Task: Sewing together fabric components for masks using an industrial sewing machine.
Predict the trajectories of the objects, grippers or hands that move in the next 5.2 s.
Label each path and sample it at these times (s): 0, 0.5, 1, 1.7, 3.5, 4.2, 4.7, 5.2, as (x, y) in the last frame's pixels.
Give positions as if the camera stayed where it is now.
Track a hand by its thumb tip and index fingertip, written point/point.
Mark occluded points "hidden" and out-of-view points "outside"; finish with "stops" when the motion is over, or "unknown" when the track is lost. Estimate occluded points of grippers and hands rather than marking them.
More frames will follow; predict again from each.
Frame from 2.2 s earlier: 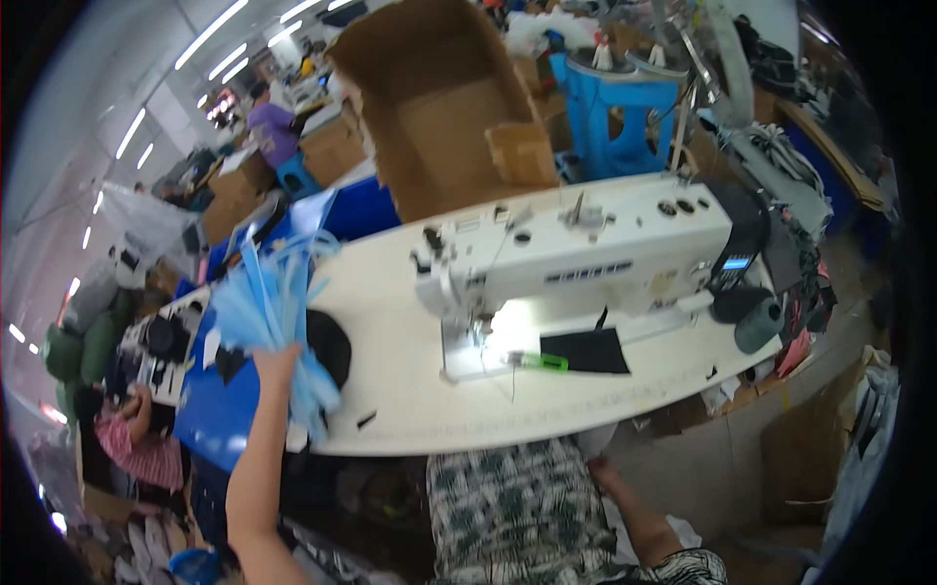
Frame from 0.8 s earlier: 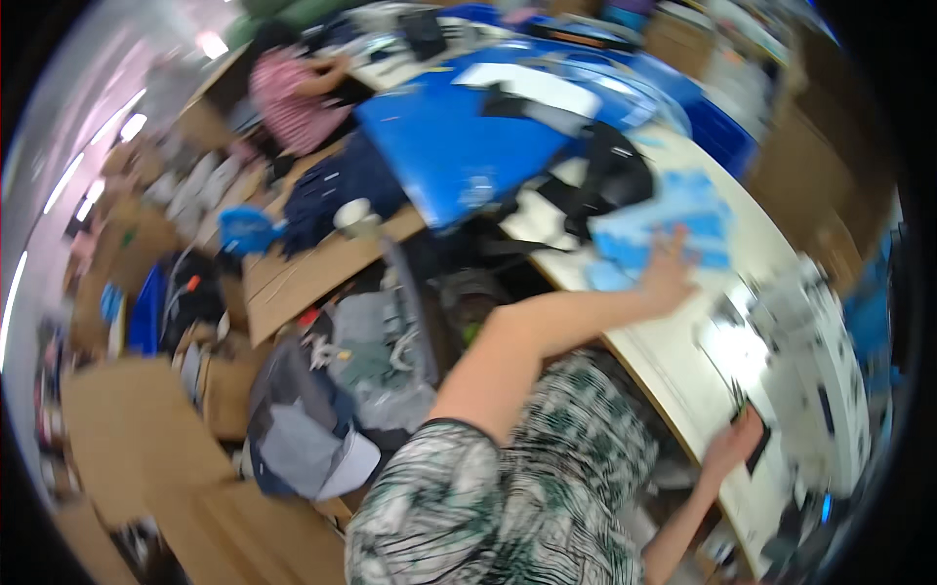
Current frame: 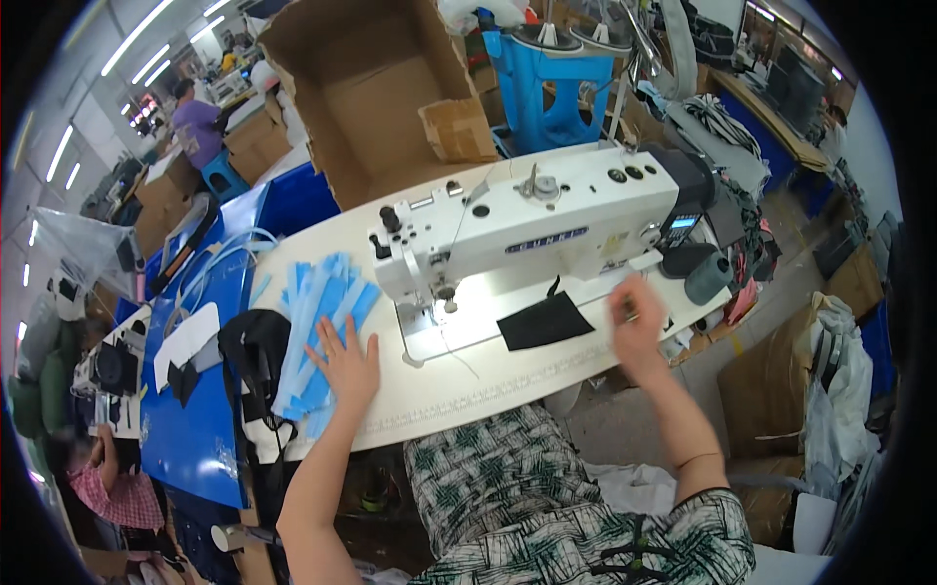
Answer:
green thread snips: (628, 309) (625, 125) hidden hidden outside outside outside outside
light blue thread cone: hidden (601, 139) (633, 190) (571, 106) outside outside outside outside
left hand: (372, 340)/(344, 318) (375, 353)/(353, 326) (361, 366)/(350, 336) (375, 352)/(354, 327) (372, 343)/(353, 318) stops
right hand: (606, 302)/(612, 301) (609, 112)/(612, 112) (644, 177)/(630, 171) (592, 124)/(582, 90) outside outside outside outside

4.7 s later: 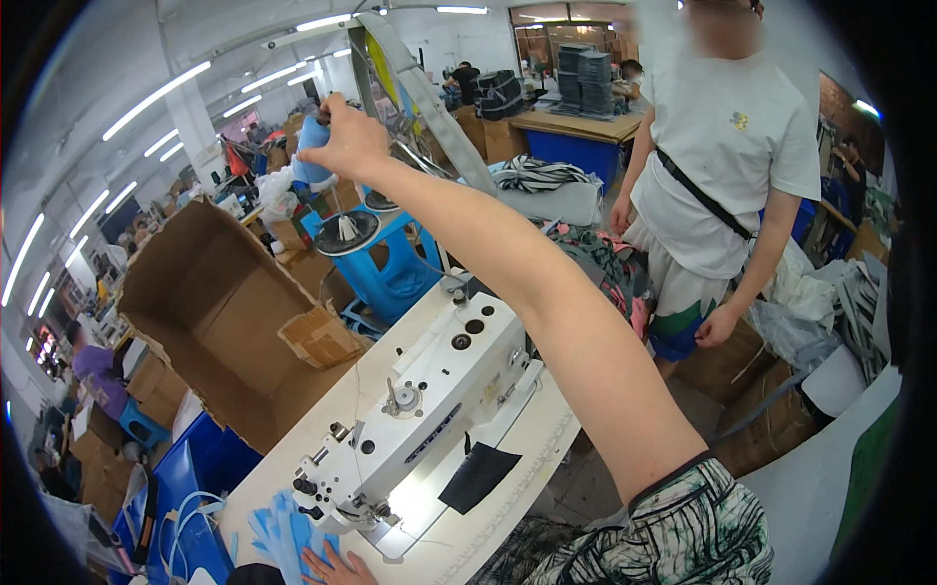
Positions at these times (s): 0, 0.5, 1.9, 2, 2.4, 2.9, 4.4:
green thread snips: (325, 117) (331, 145) (303, 71) (307, 71) (340, 82) (391, 182) hidden
light blue thread cone: (312, 151) (334, 178) (341, 210) stops
left hand: (353, 555)/(325, 543) (354, 556)/(327, 545) (360, 557)/(332, 549) (361, 557)/(334, 549) (360, 558)/(332, 549) (356, 557)/(329, 546) (352, 304)/(357, 310)
right hand: (302, 156)/(329, 113) (318, 183)/(337, 143) (285, 43)/(270, 57) (284, 46)/(273, 56) (316, 57)/(310, 64) (348, 148)/(339, 157) (367, 242)/(376, 241)

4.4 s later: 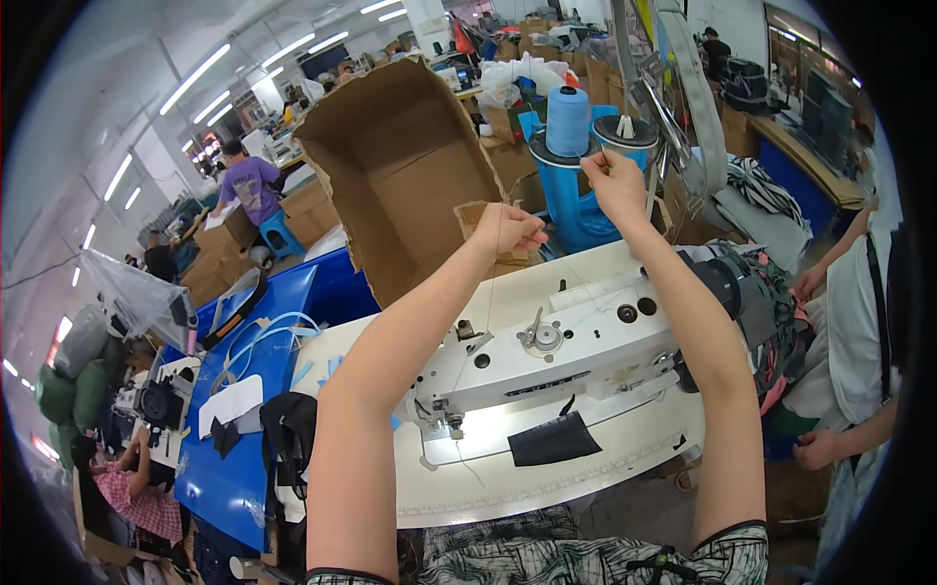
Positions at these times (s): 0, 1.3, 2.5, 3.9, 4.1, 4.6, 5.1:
green thread snips: hidden (689, 330) (652, 421) (662, 346) (664, 357) (661, 321) (669, 316)
left hand: (541, 216)/(543, 224) (477, 177)/(476, 165) (661, 274)/(666, 275) (641, 270)/(646, 266) (625, 269)/(631, 265) (604, 267)/(609, 267) (616, 277)/(614, 278)
right hand: (583, 164)/(591, 168) (663, 292)/(653, 303) (679, 370)/(641, 399) (631, 331)/(621, 334) (637, 335)/(629, 345) (633, 295)/(631, 275) (630, 297)/(646, 297)

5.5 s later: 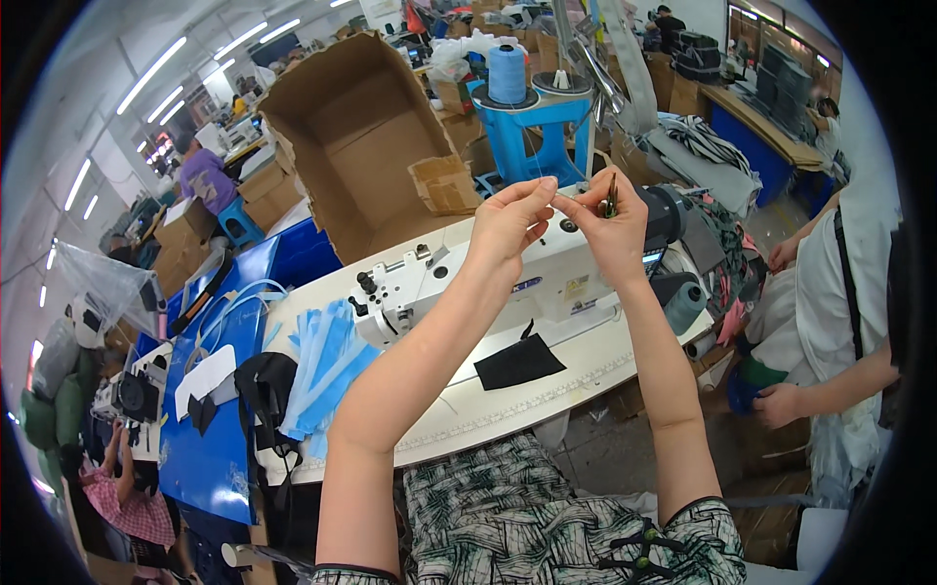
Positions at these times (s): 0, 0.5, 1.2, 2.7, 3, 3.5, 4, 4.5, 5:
green thread snips: (609, 202) (619, 223) (601, 243) (547, 371) (554, 380) (555, 381) (550, 384) (554, 351) (554, 351)
left hand: (551, 179)/(551, 185) (533, 169)/(535, 171) (539, 190)/(542, 192) (424, 351)/(412, 350) (423, 362)/(415, 362) (427, 355)/(414, 353) (397, 362)/(400, 366) (450, 490)/(450, 491) (355, 449)/(363, 462)
right hand: (557, 200)/(585, 208) (569, 221)/(591, 223) (564, 237)/(570, 246) (546, 373)/(543, 362) (544, 369)/(545, 366) (539, 368)/(542, 366) (535, 374)/(538, 369) (442, 388)/(441, 374) (405, 463)/(385, 454)

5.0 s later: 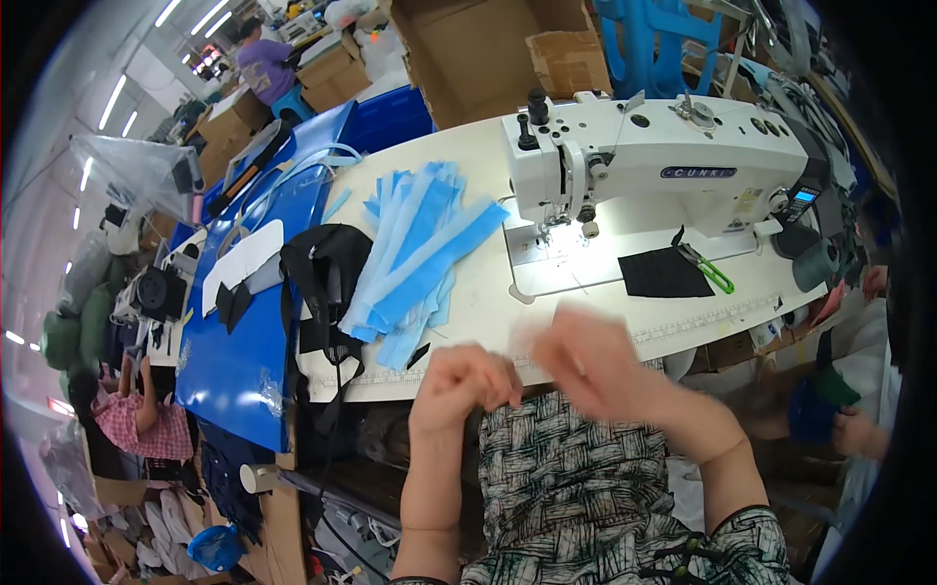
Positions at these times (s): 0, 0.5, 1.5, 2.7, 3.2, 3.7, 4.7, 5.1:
left hand: (474, 363)/(482, 384) (522, 299)/(545, 310) (602, 330)/(614, 310) (527, 282)/(528, 301) (540, 279)/(537, 286) (522, 260)/(523, 258) (562, 215)/(558, 210) (559, 229)/(555, 235)
right hand: (540, 389)/(514, 374) (535, 523)/(529, 523) (670, 508)/(674, 521) (557, 236)/(541, 243) (555, 231)/(561, 240) (529, 292)/(549, 299) (623, 395)/(639, 405) (595, 387)/(600, 370)

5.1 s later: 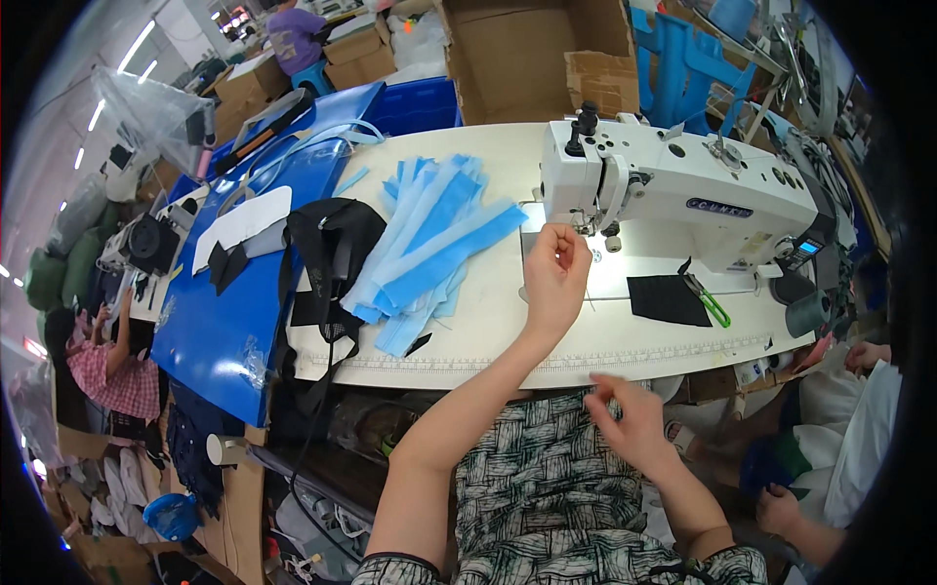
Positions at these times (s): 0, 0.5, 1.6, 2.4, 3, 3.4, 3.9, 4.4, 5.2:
green thread snips: (709, 301) (709, 301) (709, 301) (709, 301) (709, 301) (709, 301) (704, 290) (573, 364) (633, 271)
left hand: (579, 240)/(574, 245) (557, 293)/(558, 286) (576, 214)/(583, 210) (532, 211)/(543, 225) (558, 241)/(566, 244) (605, 299)/(609, 291) (525, 320)/(518, 320) (541, 313)/(534, 313) (547, 259)/(543, 259)
right hand: (592, 399)/(598, 382) (586, 261)/(565, 257) (584, 242)/(569, 243) (575, 234)/(567, 244) (618, 247)/(619, 251) (669, 339)/(663, 346) (706, 298)/(710, 295) (579, 332)/(551, 361) (619, 267)/(628, 280)

